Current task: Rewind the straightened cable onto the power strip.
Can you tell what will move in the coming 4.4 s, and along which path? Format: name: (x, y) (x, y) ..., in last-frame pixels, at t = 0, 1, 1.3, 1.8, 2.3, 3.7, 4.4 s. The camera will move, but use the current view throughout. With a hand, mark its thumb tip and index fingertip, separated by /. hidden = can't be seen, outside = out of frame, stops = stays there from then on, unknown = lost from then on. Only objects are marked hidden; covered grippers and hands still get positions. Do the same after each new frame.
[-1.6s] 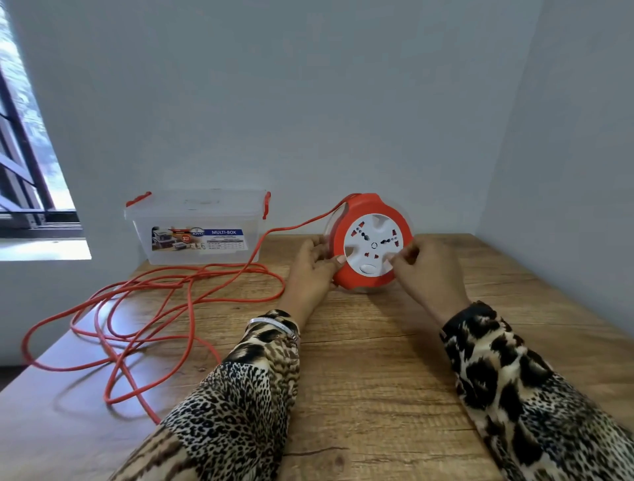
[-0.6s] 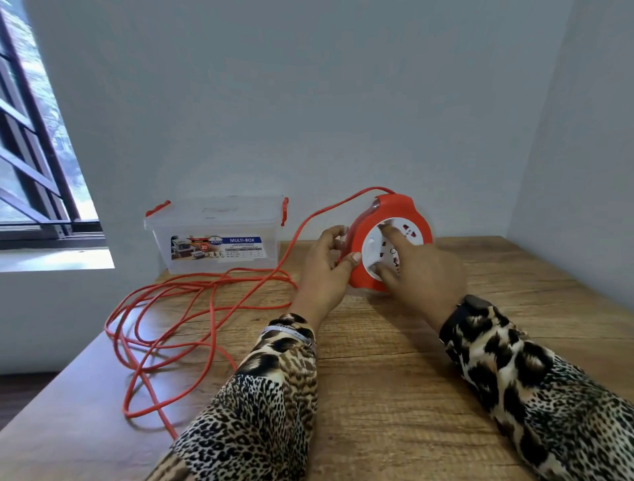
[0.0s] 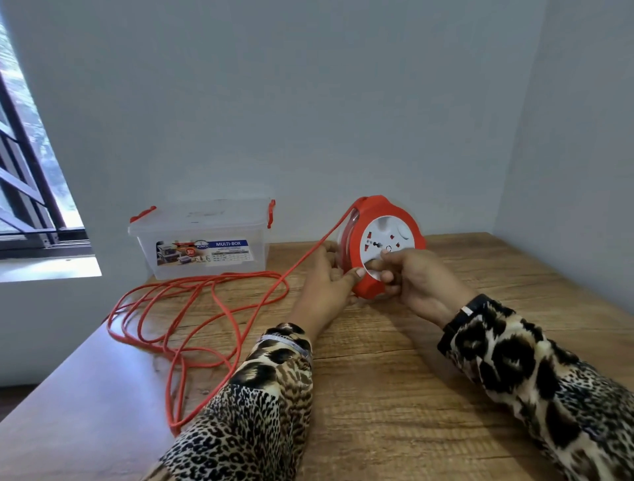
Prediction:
round red and white power strip reel: (382, 246) (370, 247) (382, 244) (400, 241) (388, 244) (389, 247) (429, 262)
red cable with plug: (203, 317) (193, 314) (202, 310) (238, 291) (235, 292) (250, 287) (252, 288)
left hand: (362, 266)/(347, 246) (341, 255)/(334, 234) (356, 262)/(345, 237) (378, 272)/(364, 242) (364, 265)/(349, 232) (370, 268)/(358, 232) (348, 250)/(345, 246)
right hand: (379, 255)/(370, 261) (380, 268)/(354, 245) (382, 264)/(369, 227) (389, 241)/(400, 241) (391, 258)/(404, 246) (378, 263)/(389, 225) (413, 254)/(431, 231)

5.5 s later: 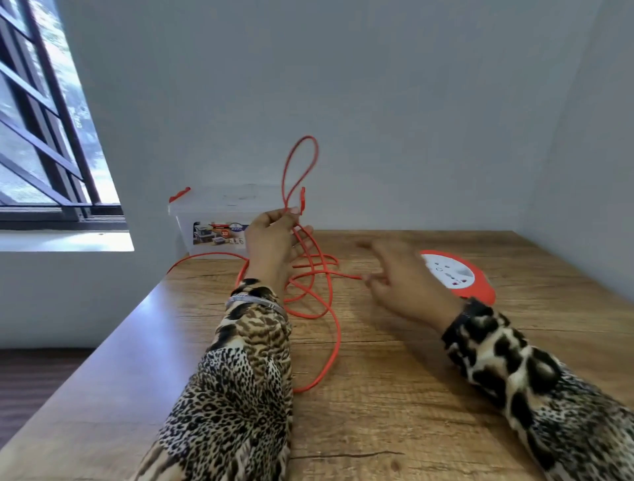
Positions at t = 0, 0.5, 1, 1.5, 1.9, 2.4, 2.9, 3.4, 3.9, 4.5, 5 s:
red cable with plug: (312, 268) (307, 269) (310, 290) (304, 295) (317, 284) (259, 312) (279, 262) (255, 290) (247, 313) (305, 232) (269, 296)
left hand: (294, 210)/(294, 211) (244, 215)/(252, 220) (283, 215)/(282, 192) (299, 199)/(296, 161) (314, 301)/(313, 301) (282, 253)/(284, 276) (243, 219)/(253, 235) (292, 165)/(289, 182) (282, 286)/(275, 289) (130, 233)/(139, 223) (196, 202)/(214, 194)
right hand: (361, 279)/(350, 249) (417, 227)/(409, 237) (425, 191)/(422, 188) (305, 221)/(300, 216) (337, 188)/(333, 177) (290, 293)/(297, 299) (447, 204)/(444, 200) (288, 276)/(303, 258) (250, 291)/(246, 281) (382, 221)/(383, 228) (185, 228)/(190, 215)

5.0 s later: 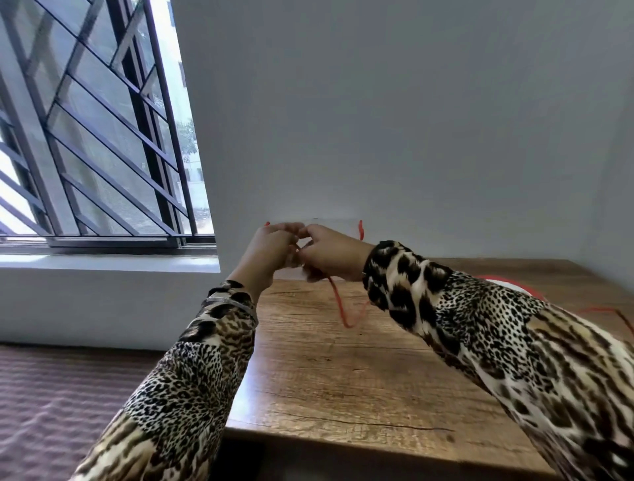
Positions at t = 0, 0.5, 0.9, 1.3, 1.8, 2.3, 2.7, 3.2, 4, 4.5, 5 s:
round red and white power strip reel: (507, 288) (507, 288) (507, 288) (507, 288) (507, 288) (507, 288) (507, 288) (507, 288) (521, 309) (506, 252) (511, 228)
red cable with plug: (342, 307) (386, 260) (325, 266) (357, 247) (389, 286) (401, 265) (390, 278) (390, 315) (368, 310) (384, 284) (382, 283)
left hand: (289, 236)/(301, 230) (223, 273)/(220, 287) (299, 163)/(305, 183) (311, 263)/(306, 278) (334, 194)/(340, 199) (341, 249)/(331, 239) (373, 281)/(351, 257) (316, 316)/(337, 297) (511, 369)/(519, 357) (366, 292)/(369, 287) (530, 330)/(534, 323)
right hand: (287, 255)/(287, 246) (441, 147)/(432, 161) (294, 237)/(287, 242) (414, 187)/(406, 181) (337, 258)/(333, 253) (408, 200)/(410, 200) (361, 257)/(361, 263) (421, 307)/(419, 309) (496, 305)/(508, 304) (502, 248)/(511, 249) (507, 235)/(519, 225)

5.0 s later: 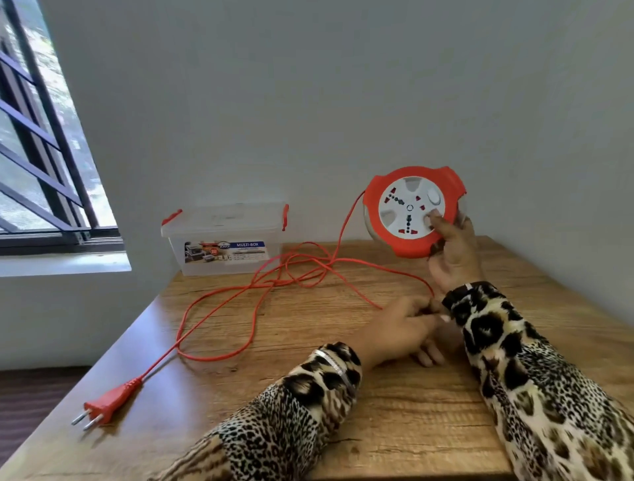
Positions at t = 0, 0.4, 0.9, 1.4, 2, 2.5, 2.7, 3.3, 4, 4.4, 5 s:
round red and white power strip reel: (412, 210) (399, 195) (354, 206) (351, 220) (363, 223) (368, 219) (363, 214) (353, 229) (386, 219) (371, 213) (344, 228)
red cable with plug: (297, 275) (276, 277) (264, 282) (263, 284) (269, 278) (272, 284) (272, 284) (260, 283) (266, 278) (272, 284) (256, 283)
left hand: (444, 314)/(448, 306) (354, 245)/(358, 255) (345, 233)/(339, 220) (349, 237)/(343, 222) (361, 246)/(344, 220) (366, 247)/(353, 219) (360, 242)/(346, 219) (347, 241)/(341, 222) (375, 251)/(366, 223) (358, 239)/(349, 219) (342, 237)/(337, 220)
right hand: (425, 215)/(437, 204) (418, 210)/(425, 196) (381, 234)/(415, 211) (381, 250)/(357, 228) (365, 242)/(390, 219) (392, 231)/(382, 237) (386, 238)/(374, 238) (386, 261)/(350, 241) (397, 228)/(388, 241) (379, 239)/(382, 242) (379, 266)/(351, 243)

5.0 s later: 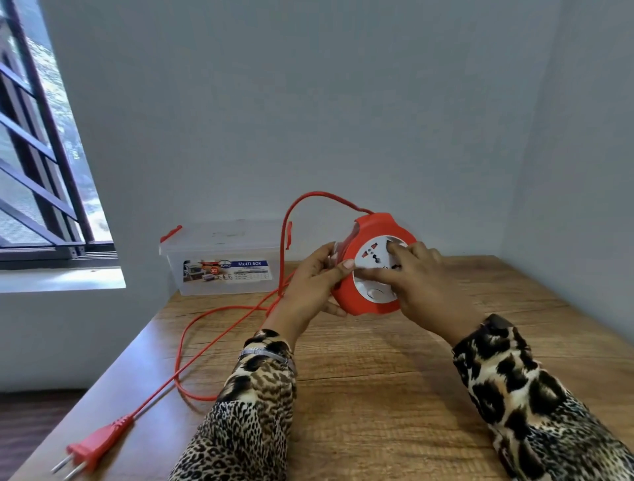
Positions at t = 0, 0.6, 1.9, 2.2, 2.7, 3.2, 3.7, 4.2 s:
round red and white power strip reel: (375, 264) (400, 264) (390, 260) (396, 262) (372, 256) (371, 274) (396, 264) (376, 257)
red cable with plug: (260, 306) (275, 305) (275, 309) (286, 306) (279, 305) (243, 325) (277, 286) (262, 307)
left hand: (352, 259)/(346, 241) (390, 279)/(377, 252) (370, 266)/(354, 242) (383, 274)/(370, 243) (351, 260)/(343, 243) (349, 268)/(348, 250) (382, 272)/(366, 245) (350, 259)/(343, 246)
right hand: (390, 289)/(360, 264) (403, 254)/(400, 267) (375, 276)/(393, 240) (396, 257)/(403, 259) (389, 276)/(394, 262) (387, 294)/(356, 274) (396, 250)/(407, 259) (394, 270)/(391, 262)

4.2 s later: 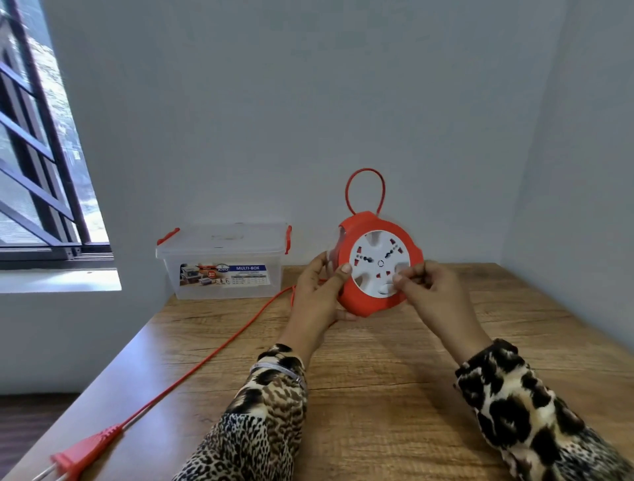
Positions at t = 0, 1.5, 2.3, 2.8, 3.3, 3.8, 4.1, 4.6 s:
round red and white power strip reel: (376, 264) (394, 274) (370, 287) (395, 268) (405, 276) (376, 268) (378, 277) (401, 268)
red cable with plug: (260, 313) (274, 311) (249, 334) (272, 309) (287, 293) (281, 303) stops
left hand: (351, 265)/(343, 251) (387, 286)/(369, 273) (354, 270)/(353, 261) (380, 284)/(368, 265) (391, 293)/(382, 270) (346, 266)/(345, 253) (352, 271)/(347, 254) (381, 275)/(372, 247)
right hand: (395, 278)/(392, 269) (398, 273)/(398, 277) (387, 331)/(360, 299) (387, 278)/(405, 250) (406, 272)/(406, 281) (400, 279)/(396, 265) (377, 296)/(377, 252) (385, 279)/(410, 247)

